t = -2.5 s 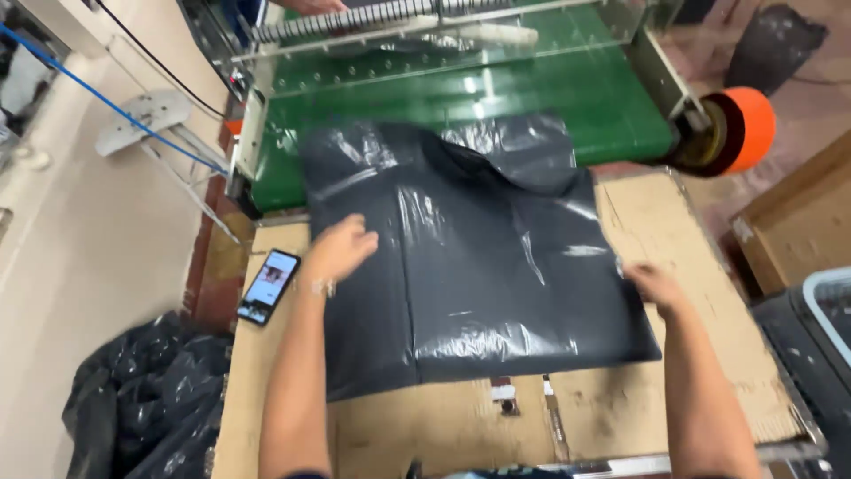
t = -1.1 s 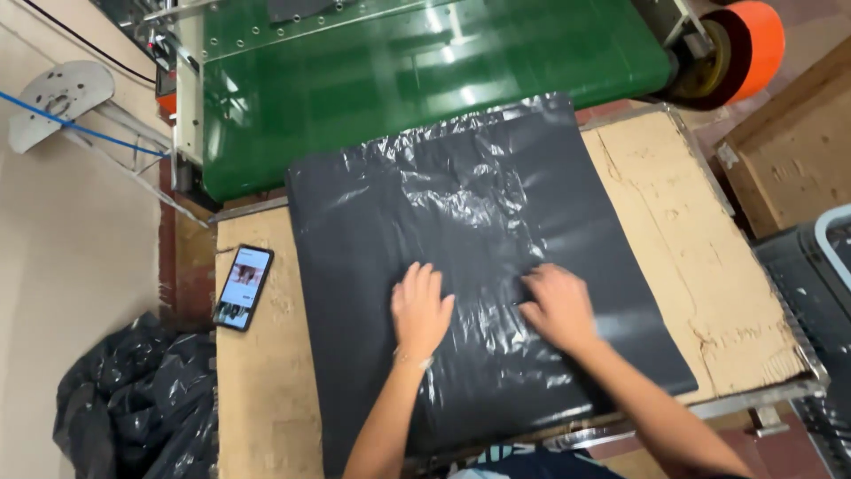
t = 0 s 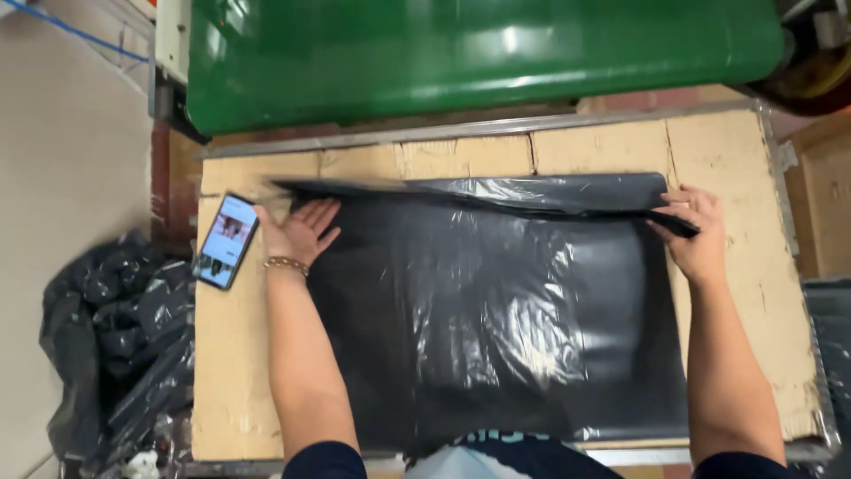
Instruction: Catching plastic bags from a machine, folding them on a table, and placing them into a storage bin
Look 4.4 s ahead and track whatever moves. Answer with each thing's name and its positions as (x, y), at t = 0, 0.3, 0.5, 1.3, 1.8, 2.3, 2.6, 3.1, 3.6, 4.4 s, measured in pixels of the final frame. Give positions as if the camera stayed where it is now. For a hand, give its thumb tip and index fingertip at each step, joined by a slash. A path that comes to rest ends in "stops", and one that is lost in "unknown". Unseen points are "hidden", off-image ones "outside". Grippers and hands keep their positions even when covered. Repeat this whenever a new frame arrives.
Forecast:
black plastic bag stack: (492, 309) (481, 317) (485, 319) (497, 318) (490, 351) (493, 344) stops
left hand: (256, 205)/(307, 189) (294, 217)/(302, 214) (307, 231)/(287, 210) (326, 209)/(319, 202) (304, 377)/(310, 372) (313, 411)/(322, 423) (395, 419)/(370, 388) (407, 376)/(378, 345) (490, 340)/(475, 287) (390, 412)/(388, 405)
right hand: (649, 218)/(654, 209) (659, 251)/(640, 233) (688, 251)/(666, 220) (623, 187)/(626, 180) (681, 361)/(685, 365) (671, 390)/(667, 388) (600, 404)/(606, 374) (542, 388)/(579, 340) (501, 320)/(528, 273) (441, 417)/(441, 375)

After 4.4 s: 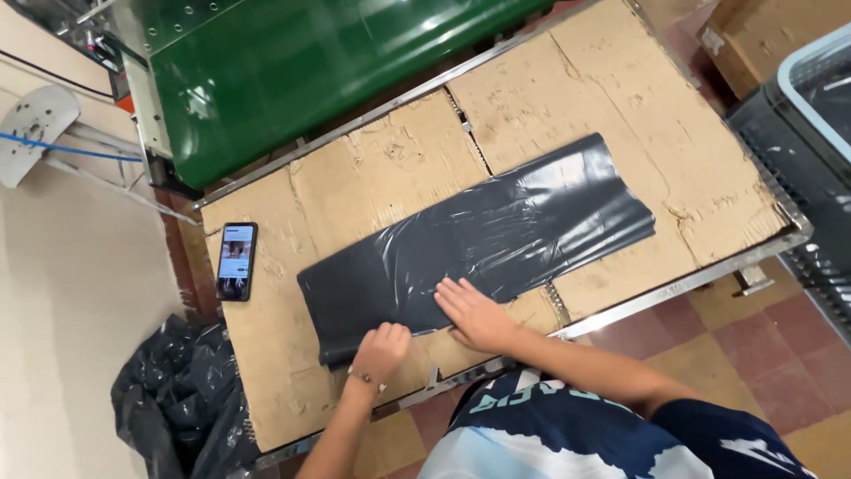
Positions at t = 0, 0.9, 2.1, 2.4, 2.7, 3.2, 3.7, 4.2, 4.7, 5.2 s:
black plastic bag stack: (472, 250) (535, 236) (765, 131) outside outside (835, 125) (833, 133) (829, 131) outside outside
left hand: (409, 341)/(406, 337) (461, 253)/(453, 259) (793, 93)/(791, 82) outside outside (815, 167)/(806, 120) (817, 178)/(793, 180) outside/(839, 185) outside (560, 252)/(598, 229)
right hand: (453, 330)/(438, 291) (548, 300)/(546, 301) outside outside outside outside outside outside outside (597, 261)/(569, 248)

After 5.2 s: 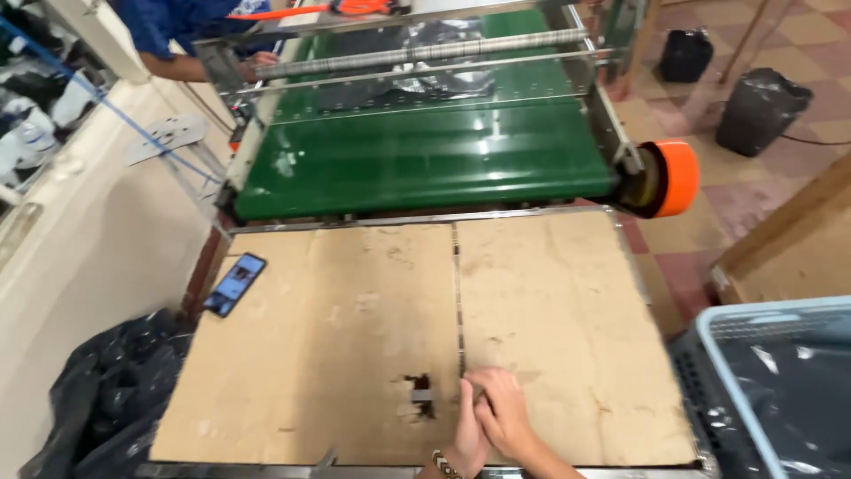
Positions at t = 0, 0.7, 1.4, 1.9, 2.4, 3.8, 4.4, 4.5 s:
left hand: (465, 383)/(507, 380) (301, 392)/(345, 368) (336, 342)/(329, 336) (330, 345)/(329, 345) (329, 346)/(327, 347) (335, 339)/(332, 339) (377, 235)/(382, 240) (374, 219)/(388, 224)
right hand: (481, 401)/(468, 380) (431, 346)/(434, 342) (472, 342)/(496, 322) (472, 343)/(495, 323) (472, 342)/(495, 323) (473, 343)/(496, 324) (477, 346)/(498, 324) (479, 346)/(499, 325)

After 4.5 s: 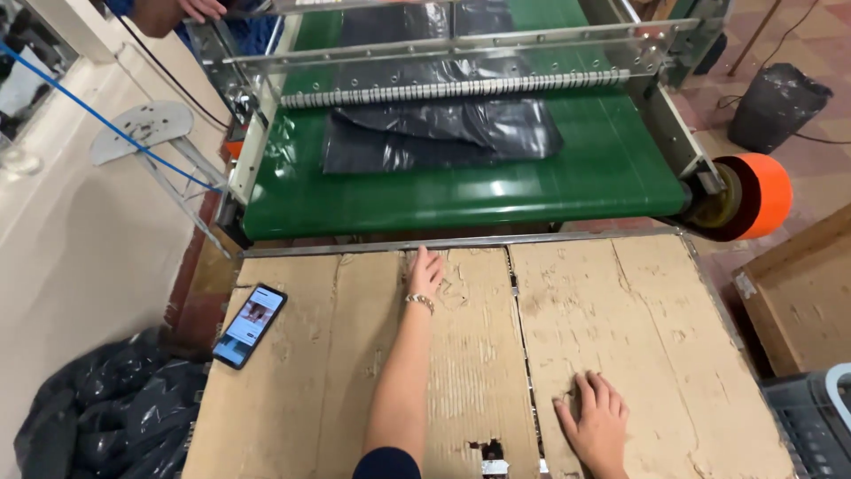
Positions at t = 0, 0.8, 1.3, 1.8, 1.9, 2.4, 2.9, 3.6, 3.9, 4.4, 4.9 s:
black plastic bag stack: (436, 93) (430, 268) (431, 415) (432, 401) (434, 417) (440, 459) outside (454, 297) (457, 342) (458, 364) (463, 390)
left hand: (420, 246)/(431, 248) (394, 385)/(396, 366) outside outside outside outside outside (302, 409)/(292, 421) (282, 459)/(278, 476) (290, 462)/(286, 465) outside
right hand: (557, 403)/(578, 377) (616, 337)/(586, 338) (623, 450)/(616, 434) outside/(643, 472) outside outside/(713, 465) outside/(848, 455) (618, 371)/(631, 390) (634, 413)/(646, 427) (644, 420)/(651, 409) outside/(542, 468)

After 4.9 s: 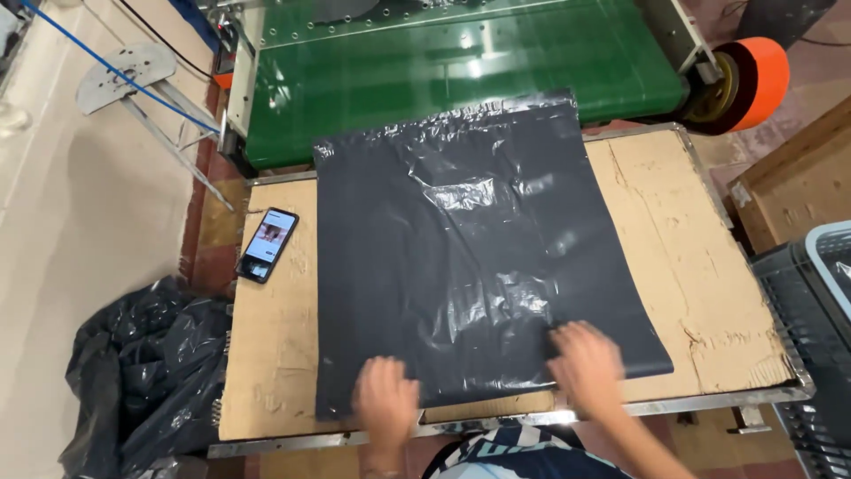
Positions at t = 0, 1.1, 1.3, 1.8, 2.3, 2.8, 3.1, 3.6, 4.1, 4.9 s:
black plastic bag stack: (476, 255) (467, 235) (464, 236) (475, 255) (483, 285) (483, 281) (488, 290) (466, 272) (474, 278) (480, 299)
left hand: (419, 384)/(405, 364) (429, 216)/(412, 191) (426, 204)/(413, 185) (350, 175)/(379, 184) (325, 231)/(329, 230) (400, 217)/(391, 194) (354, 215)/(348, 208) (342, 197)/(335, 191) (316, 261)/(317, 261) (416, 368)/(389, 340)
right hand: (548, 368)/(549, 336) (496, 213)/(499, 177) (545, 147)/(573, 125) (580, 153)/(584, 139) (600, 207)/(591, 198) (510, 206)/(512, 177) (562, 188)/(565, 173) (550, 181)/(540, 152) (602, 206)/(602, 201) (538, 348)/(535, 301)

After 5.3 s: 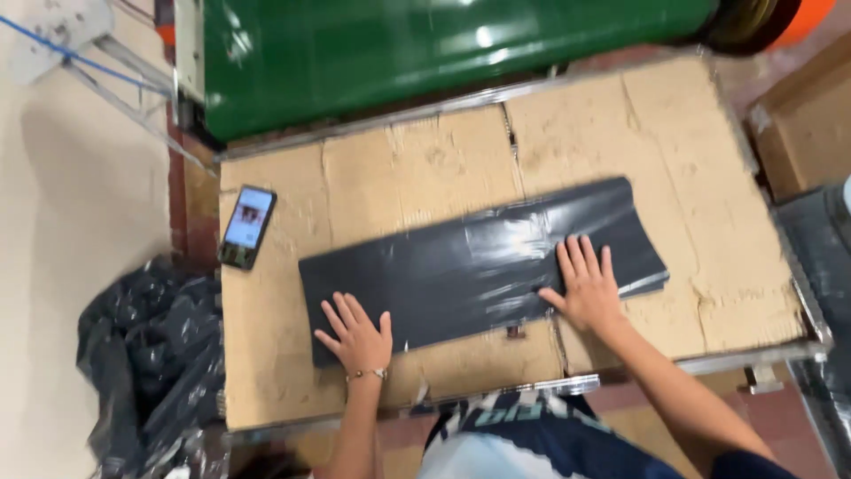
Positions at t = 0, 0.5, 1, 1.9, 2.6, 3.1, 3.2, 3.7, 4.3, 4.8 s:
black plastic bag stack: (479, 270) (481, 274) (484, 292) (553, 275) (553, 271) (666, 281) (756, 272) outside outside outside
left hand: (396, 320)/(359, 295) (394, 290)/(354, 260) (422, 375)/(414, 375) (467, 274)/(461, 275) (500, 245)/(479, 236) (666, 256)/(656, 242) (778, 274)/(770, 262) outside outside outside
right hand: (528, 300)/(549, 253) (537, 238)/(559, 195) (436, 383)/(431, 339) (552, 342)/(548, 341) (589, 327)/(583, 340) (710, 316)/(695, 302) (782, 312)/(751, 291) outside outside outside

